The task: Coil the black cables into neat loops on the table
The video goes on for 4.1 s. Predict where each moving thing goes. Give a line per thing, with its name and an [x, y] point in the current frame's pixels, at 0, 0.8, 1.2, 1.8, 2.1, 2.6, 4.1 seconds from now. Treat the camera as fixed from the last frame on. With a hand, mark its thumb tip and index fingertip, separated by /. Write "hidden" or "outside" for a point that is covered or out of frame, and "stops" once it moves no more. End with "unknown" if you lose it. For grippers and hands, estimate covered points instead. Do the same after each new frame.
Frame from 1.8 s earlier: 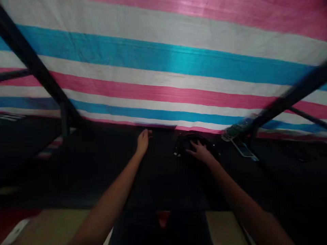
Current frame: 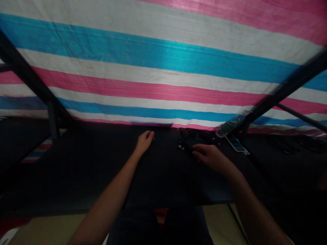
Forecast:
black cable with silver plugs: [197, 142] [197, 136] [173, 152] [159, 161] [158, 165] [157, 172] [163, 160]
left hand: [153, 132]/[154, 136] [154, 132]/[155, 137] [151, 129]/[158, 136] [156, 136]/[157, 134] [145, 129]/[143, 128] [132, 128]/[128, 126] [130, 126]/[129, 138]
right hand: [195, 154]/[191, 151] [204, 126]/[200, 125] [178, 133]/[179, 138] [170, 135]/[168, 136] [165, 141]/[167, 142] [159, 151]/[155, 152] [168, 148]/[167, 147]

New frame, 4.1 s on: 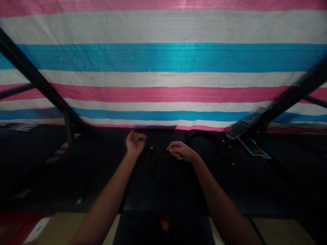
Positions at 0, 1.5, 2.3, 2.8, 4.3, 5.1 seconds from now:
black cable with silver plugs: [165, 163] [161, 159] [149, 147] [147, 147] [150, 157] [143, 144]
left hand: [132, 129]/[132, 141] [124, 128]/[125, 135] [116, 130]/[118, 134] [126, 127]/[128, 135] [139, 131]/[139, 135] [106, 131]/[118, 130]
right hand: [169, 151]/[169, 150] [169, 152]/[169, 151] [167, 152]/[165, 150] [165, 155]/[159, 151] [165, 161]/[163, 160] [168, 150]/[165, 150]

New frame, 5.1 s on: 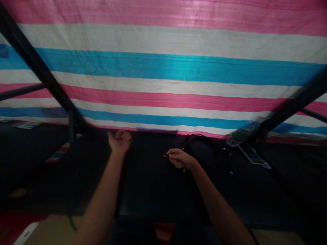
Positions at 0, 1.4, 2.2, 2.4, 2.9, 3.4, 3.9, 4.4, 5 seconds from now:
black cable with silver plugs: [146, 147] [159, 138] [161, 145] [162, 147] [159, 155] [173, 145] [171, 137] [168, 150] [174, 150]
left hand: [109, 132]/[122, 132] [160, 142]/[158, 136] [157, 140]/[153, 149] [155, 139]/[151, 149] [163, 147]/[158, 154] [159, 144]/[157, 147] [162, 142]/[162, 149] [162, 149]/[158, 153] [162, 151]/[158, 153]
right hand: [170, 154]/[167, 154] [178, 141]/[179, 143] [168, 148]/[174, 156] [167, 151]/[171, 158] [158, 153]/[161, 159] [194, 133]/[193, 140] [189, 137]/[182, 146] [175, 140]/[172, 146] [203, 134]/[199, 141]

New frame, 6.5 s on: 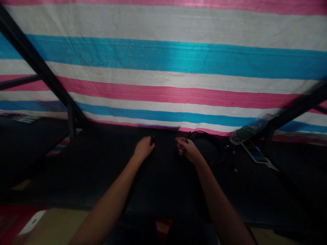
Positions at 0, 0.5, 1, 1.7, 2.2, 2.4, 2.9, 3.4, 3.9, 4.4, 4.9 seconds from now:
black cable with silver plugs: [166, 150] [163, 166] [159, 170] [165, 163] [161, 174] [166, 158] [161, 176] [167, 154] [162, 169] [169, 152] [167, 154]
left hand: [153, 144]/[152, 143] [164, 151]/[166, 149] [160, 149]/[162, 149] [157, 141]/[154, 145] [164, 149]/[162, 150] [160, 144]/[160, 142] [162, 151]/[162, 153] [157, 140]/[157, 142] [164, 148]/[163, 151] [158, 145]/[159, 139] [155, 144]/[146, 141]
right hand: [177, 141]/[175, 140] [169, 146]/[167, 147] [169, 146]/[168, 150] [177, 139]/[176, 146] [164, 149]/[165, 154] [178, 137]/[177, 142] [165, 149]/[165, 155] [185, 133]/[183, 140] [168, 146]/[166, 149] [186, 137]/[182, 138] [182, 139]/[179, 140]

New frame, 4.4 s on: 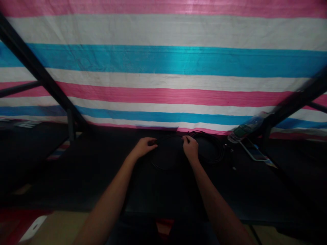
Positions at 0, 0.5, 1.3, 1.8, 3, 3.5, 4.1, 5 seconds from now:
black cable with silver plugs: [168, 152] [165, 154] [162, 172] [164, 160] [163, 166] [164, 151] [162, 158] [157, 153]
left hand: [157, 145]/[157, 140] [153, 145]/[145, 142] [165, 152]/[166, 151] [160, 145]/[155, 150] [161, 147]/[162, 147] [156, 138]/[157, 139] [157, 144]/[157, 143] [146, 142]/[145, 142]
right hand: [184, 137]/[180, 138] [180, 138]/[177, 140] [164, 153]/[162, 151] [172, 144]/[173, 148] [166, 145]/[167, 149] [172, 138]/[174, 143] [171, 143]/[168, 143] [170, 145]/[168, 142]

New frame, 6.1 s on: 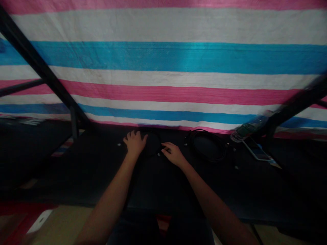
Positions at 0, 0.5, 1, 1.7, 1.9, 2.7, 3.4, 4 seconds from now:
black cable with silver plugs: [144, 144] [138, 143] [119, 142] stops
left hand: [146, 135]/[140, 132] [156, 142]/[156, 136] [144, 139]/[142, 132] [138, 138]/[139, 133] [144, 136]/[143, 130] [164, 145]/[167, 144] stops
right hand: [162, 150]/[159, 146] [163, 151]/[158, 146] [163, 150]/[159, 148] [165, 148]/[160, 147] [186, 136]/[183, 135] [214, 134]/[210, 136] [197, 141]/[196, 145] [206, 137]/[207, 133]

